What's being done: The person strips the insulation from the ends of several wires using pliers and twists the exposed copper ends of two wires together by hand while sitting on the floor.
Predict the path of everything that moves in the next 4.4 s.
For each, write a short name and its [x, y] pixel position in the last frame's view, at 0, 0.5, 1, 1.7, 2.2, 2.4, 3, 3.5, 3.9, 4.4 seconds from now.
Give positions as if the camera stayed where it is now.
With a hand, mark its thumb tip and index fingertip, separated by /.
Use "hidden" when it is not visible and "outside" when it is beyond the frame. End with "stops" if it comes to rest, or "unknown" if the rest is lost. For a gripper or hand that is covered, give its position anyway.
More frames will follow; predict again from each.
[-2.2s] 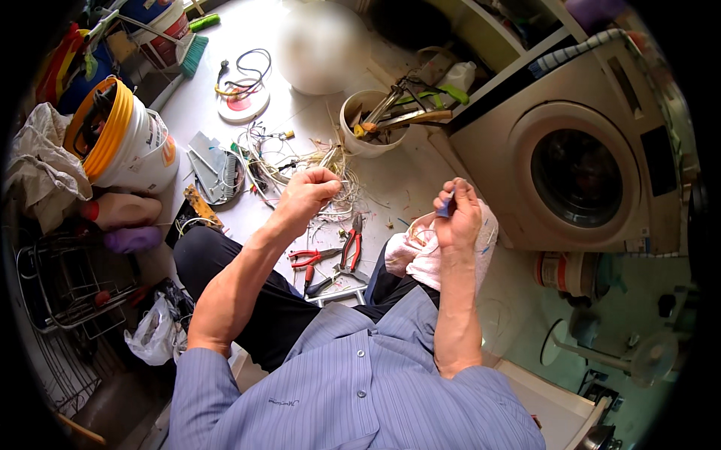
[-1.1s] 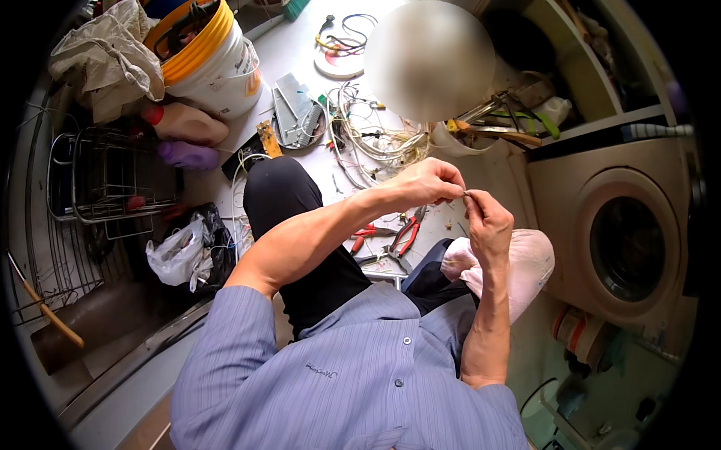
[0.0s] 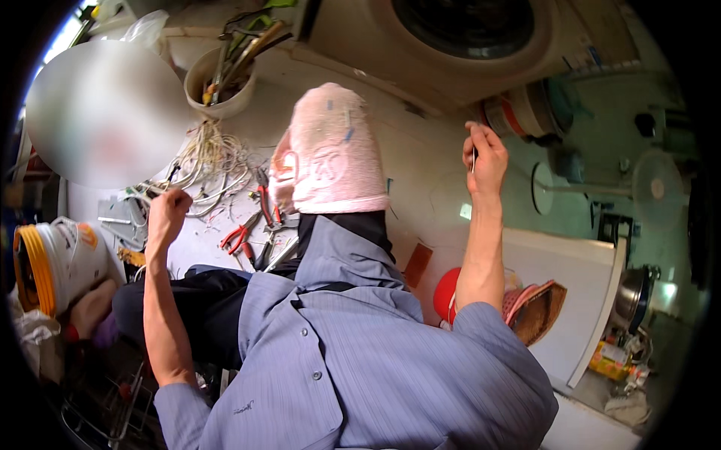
short thin wire piece: [473, 160] [487, 209] [392, 207] hidden hidden hidden hidden hidden hidden hidden
bundle of white and grey cables: [203, 186] [203, 186] [203, 186] [203, 186] [203, 186] [203, 186] [203, 186] [203, 186] [203, 186] [195, 174]
left hand: [187, 199]/[186, 201] [195, 209]/[194, 209] [197, 214]/[196, 213] [200, 229]/[202, 232] [214, 231]/[214, 234] [208, 224]/[209, 232] [176, 276]/[174, 280] [226, 181]/[220, 178] [239, 181]/[240, 188] [210, 168]/[207, 167]
right hand: [474, 127]/[466, 126] [492, 197]/[487, 200] [396, 216]/[397, 215] [245, 139]/[235, 111] [143, 238]/[144, 213] [135, 207]/[139, 191] [191, 71]/[195, 80] [221, 70]/[223, 74] [226, 76]/[230, 78] [225, 80]/[226, 81]

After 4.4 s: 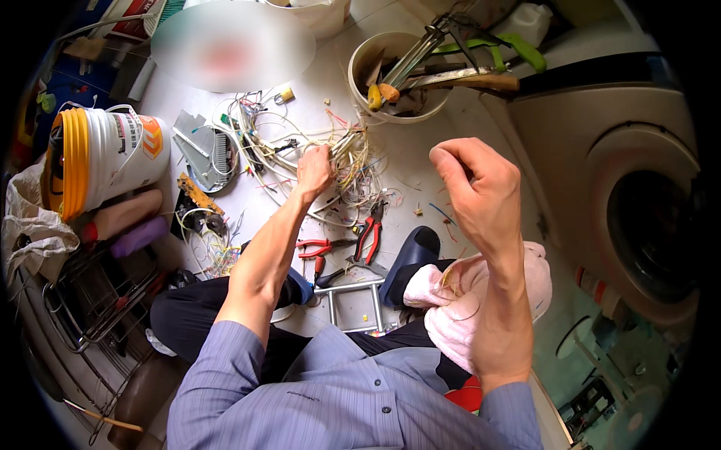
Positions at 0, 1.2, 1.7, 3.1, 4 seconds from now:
bundle of white and grey cables: [310, 155] [231, 156] [197, 182] [288, 197] [220, 171]
tangle of thin beige wires: [356, 160] [356, 160] [332, 154] [320, 217] [381, 182]
left hand: [329, 160]/[326, 154] [224, 130]/[228, 139] [205, 115]/[214, 122] [315, 161]/[317, 164] [229, 117]/[240, 116]
right hand: [443, 156]/[442, 155] [400, 153]/[404, 152] [347, 182]/[350, 183] [377, 170]/[372, 159] [495, 183]/[502, 165]

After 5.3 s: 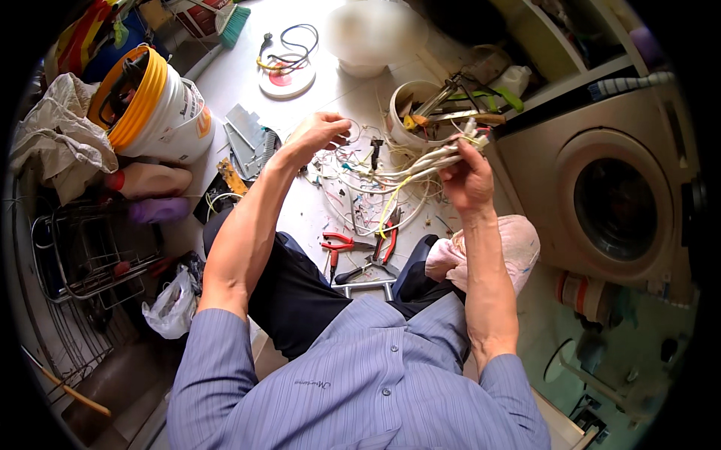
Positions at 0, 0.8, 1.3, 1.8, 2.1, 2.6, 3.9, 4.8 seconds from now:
bundle of white and grey cables: [422, 166] [376, 167] [370, 147] [380, 129] [383, 124] [401, 124] [405, 145] [399, 154]
left hand: [349, 127]/[350, 135] [365, 131]/[371, 125] [363, 134]/[372, 134] [328, 124]/[333, 120] [334, 124]/[337, 130] [341, 121]/[342, 132] [393, 148]/[395, 147] [398, 158]/[400, 151]
right hand: [461, 141]/[455, 141] [418, 217]/[422, 205] [391, 170]/[389, 170] [449, 139]/[450, 140] [458, 131]/[452, 140] [447, 125]/[429, 132] [423, 137]/[413, 128] [410, 153]/[402, 144]

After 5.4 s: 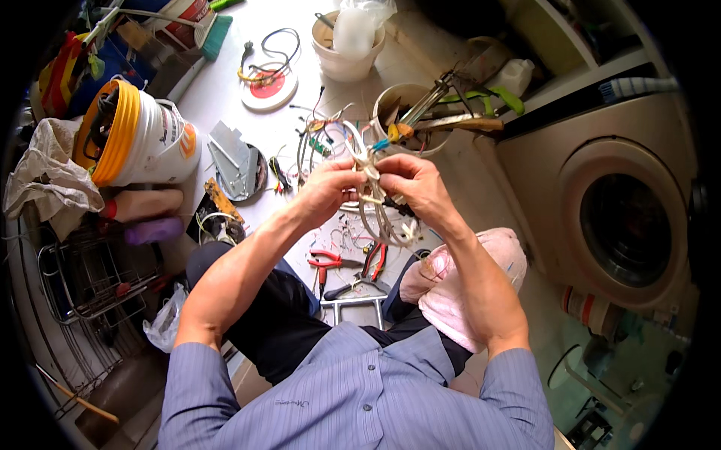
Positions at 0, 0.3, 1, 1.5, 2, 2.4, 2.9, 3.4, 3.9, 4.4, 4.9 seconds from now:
bundle of white and grey cables: [372, 186] [359, 167] [309, 167] [314, 168] [324, 182] [327, 171] [331, 174] [334, 177] [335, 175] [340, 170] [349, 157]
grey utility knife: [379, 285] [379, 285] [370, 280] [366, 269] [398, 186] [354, 174] [362, 177] [366, 179] [365, 181] [371, 179] [375, 180]
left hand: [366, 172]/[377, 165] [362, 151]/[366, 151] [324, 134]/[329, 134] [331, 150]/[333, 142] [337, 173]/[344, 157] [343, 171]/[349, 154] [343, 182]/[358, 156] [345, 183]/[360, 161] [345, 184]/[361, 161] [359, 180]/[360, 174] [364, 180]/[359, 178]
right hand: [383, 176]/[377, 166] [394, 167]/[395, 159] [383, 281]/[386, 282] [376, 270]/[377, 267] [399, 188]/[404, 179] [361, 189]/[369, 171] [364, 194]/[374, 176] [368, 196]/[380, 180] [369, 196]/[379, 182] [371, 192]/[384, 184] [378, 193]/[389, 178]

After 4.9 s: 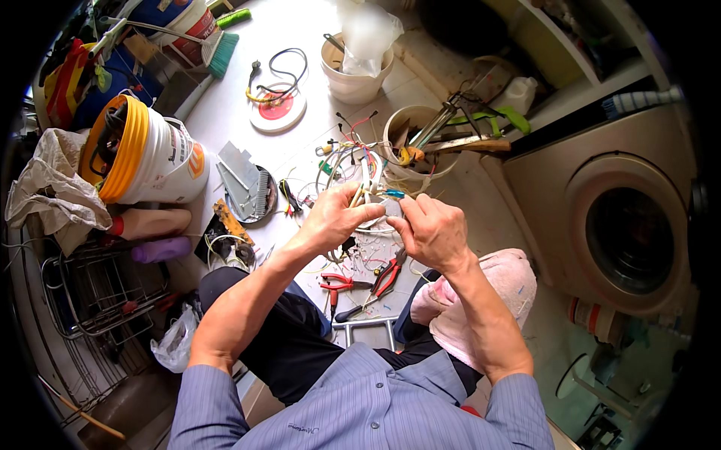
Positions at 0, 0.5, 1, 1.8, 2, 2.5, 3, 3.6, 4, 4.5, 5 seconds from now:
bundle of white and grey cables: [365, 186] [358, 189] [361, 185] [369, 192] [375, 199] [380, 198] [377, 199] [376, 205] [371, 209] [367, 214] [341, 206]
grey utility knife: [393, 209] [387, 210] [387, 199] [396, 196] [407, 188] [410, 181] [410, 184] [416, 177] [417, 177] [393, 195] [434, 180]
left hand: [380, 209]/[375, 206] [378, 211]/[374, 206] [379, 202]/[371, 205] [375, 216]/[387, 182] [382, 223]/[397, 187] [390, 225]/[395, 212] [345, 174]/[349, 176] [361, 170]/[380, 183] [384, 211]/[391, 195] [356, 177]/[366, 171] [349, 170]/[350, 177]
right hand: [394, 220]/[405, 206] [387, 223]/[400, 214] [387, 209]/[398, 199] [377, 198]/[381, 194] [387, 189]/[394, 186] [383, 195]/[388, 179] [389, 199]/[395, 187] [393, 185]/[393, 187] [393, 183]/[397, 192] [386, 201]/[386, 189] [415, 185]/[413, 183]

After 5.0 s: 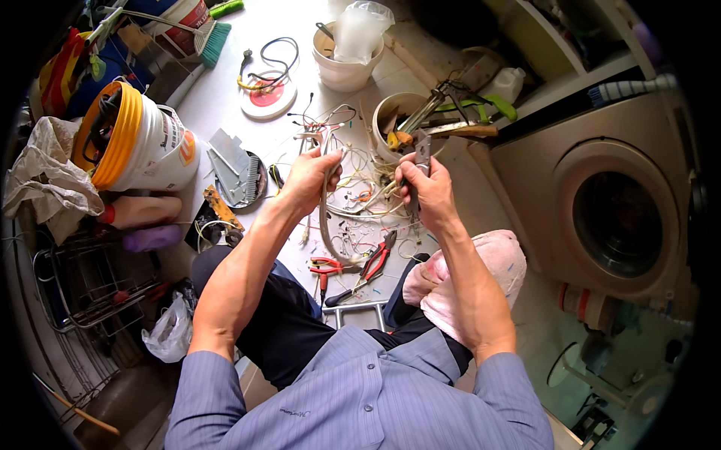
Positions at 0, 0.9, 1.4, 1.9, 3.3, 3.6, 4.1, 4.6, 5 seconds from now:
bundle of white and grey cables: [331, 186] [345, 181] [352, 185] [357, 188] [365, 198] [366, 199] [314, 182] [340, 180] [350, 176]
grey utility knife: [421, 160] [420, 162] [404, 165] [400, 167] [419, 155] [427, 151] [422, 173] [400, 167] [382, 177]
left hand: [339, 151]/[340, 158] [364, 177]/[359, 172] [371, 193]/[364, 185] [375, 198]/[373, 185] [385, 199]/[391, 190] [386, 201]/[392, 192] [329, 157]/[337, 157] [345, 156]/[360, 148] [331, 135]/[362, 139]
right hand: [404, 164]/[402, 163] [405, 164]/[396, 169] [380, 174]/[380, 170] [377, 178]/[376, 174] [400, 158]/[399, 164] [405, 152]/[404, 155] [412, 184]/[414, 188] [384, 177]/[386, 183] [358, 187]/[358, 181]

